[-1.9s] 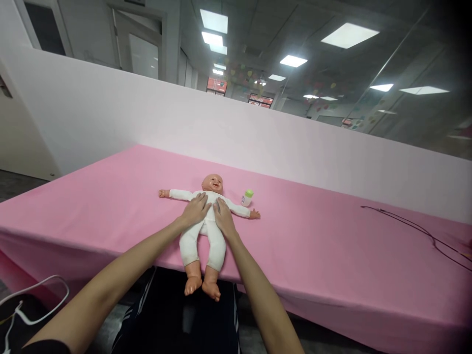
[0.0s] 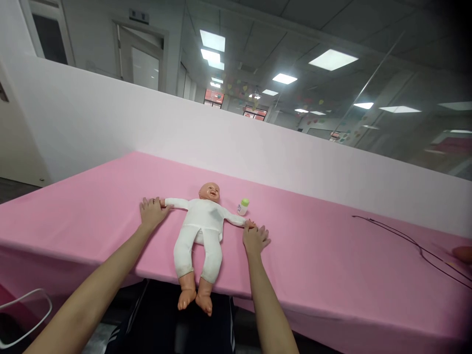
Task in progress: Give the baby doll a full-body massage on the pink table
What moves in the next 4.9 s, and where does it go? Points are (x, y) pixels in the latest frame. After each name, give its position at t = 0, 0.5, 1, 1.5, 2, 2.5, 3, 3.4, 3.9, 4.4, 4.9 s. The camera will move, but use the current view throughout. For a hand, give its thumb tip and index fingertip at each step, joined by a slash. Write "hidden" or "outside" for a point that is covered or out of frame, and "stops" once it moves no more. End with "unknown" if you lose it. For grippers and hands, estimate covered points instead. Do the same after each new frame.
left hand: (169, 205)/(159, 201) (169, 201)/(159, 191) (190, 194)/(187, 197) (192, 194)/(188, 203) (185, 211)/(186, 210) (193, 196)/(191, 196) (193, 194)/(191, 195) (188, 208)/(191, 207) (197, 196)/(191, 204) (187, 213)/(187, 210) (195, 197)/(194, 201)
right hand: (248, 223)/(255, 227) (248, 215)/(258, 215) (228, 213)/(230, 211) (227, 206)/(226, 213) (227, 219)/(228, 218) (225, 210)/(225, 209) (229, 205)/(228, 206) (228, 218)/(228, 216) unknown

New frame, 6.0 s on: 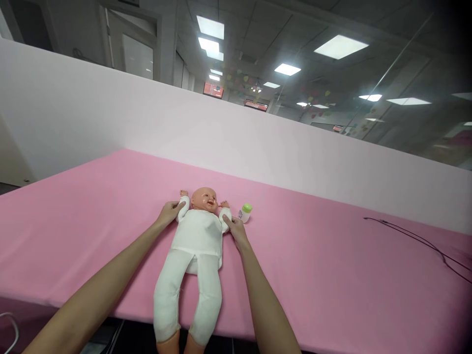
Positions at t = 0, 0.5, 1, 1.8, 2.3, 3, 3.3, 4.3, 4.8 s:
left hand: (188, 202)/(185, 209) (177, 227)/(172, 225) (157, 194)/(151, 189) (214, 202)/(217, 201) (234, 196)/(244, 203) (214, 216)/(227, 206) (207, 235)/(207, 219) (208, 224)/(203, 211) (204, 232)/(203, 217)
right hand: (222, 215)/(222, 221) (225, 232)/(226, 234) (254, 211)/(253, 207) (258, 215)/(257, 208) (245, 216)/(246, 204) (188, 219)/(198, 196) (191, 243)/(191, 221) (202, 226)/(206, 212) (197, 233)/(197, 215)

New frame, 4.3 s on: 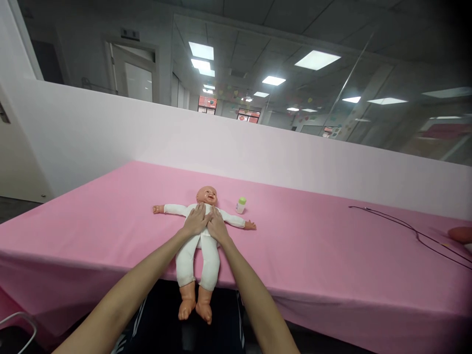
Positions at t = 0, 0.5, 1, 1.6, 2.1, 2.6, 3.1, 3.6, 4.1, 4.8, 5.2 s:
left hand: (212, 213)/(207, 205) (208, 219)/(207, 210) (207, 221)/(208, 212) (204, 224)/(201, 214) (180, 244)/(186, 237) (183, 317)/(193, 303) (190, 222)/(193, 220) (160, 289)/(165, 282) (191, 225)/(193, 220) (192, 230)/(193, 223) (174, 277)/(177, 268)
right hand: (207, 216)/(209, 205) (203, 221)/(202, 208) (203, 223)/(204, 211) (203, 225)/(204, 214) (238, 220)/(238, 215) (247, 217)/(248, 224) (212, 213)/(214, 221) (246, 207)/(250, 214) (216, 209)/(217, 214) (217, 208)/(218, 212) (242, 204)/(245, 210)

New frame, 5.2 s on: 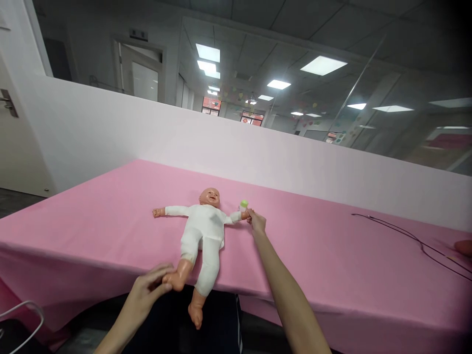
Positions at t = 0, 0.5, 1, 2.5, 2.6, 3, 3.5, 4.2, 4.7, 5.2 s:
left hand: (174, 278)/(177, 269) (196, 225)/(197, 222) (173, 291)/(176, 282) unknown
right hand: (244, 207)/(248, 213) (220, 213)/(220, 217) (249, 211)/(252, 217) (223, 300)/(205, 291) (231, 299)/(211, 292) (243, 276)/(246, 264) (223, 235)/(223, 230) (212, 239)/(213, 230) (222, 279)/(219, 262) (224, 285)/(220, 267)

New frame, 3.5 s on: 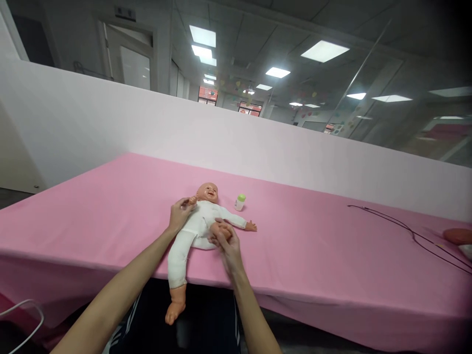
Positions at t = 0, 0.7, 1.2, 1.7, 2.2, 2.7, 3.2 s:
left hand: (195, 202)/(194, 200) (200, 210)/(200, 206) (185, 198)/(186, 200) unknown
right hand: (219, 233)/(218, 227) (207, 237)/(208, 226) (217, 279)/(215, 260) (219, 285)/(215, 266) (206, 232)/(206, 223) (216, 260)/(212, 246) (219, 301)/(210, 265)

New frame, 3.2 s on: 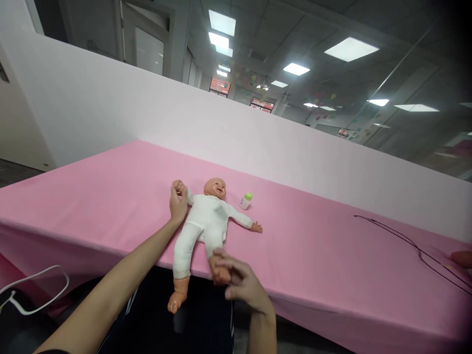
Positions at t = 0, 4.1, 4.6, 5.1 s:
left hand: (185, 189)/(179, 181) (201, 200)/(202, 201) (205, 204)/(207, 204) (207, 207)/(207, 208)

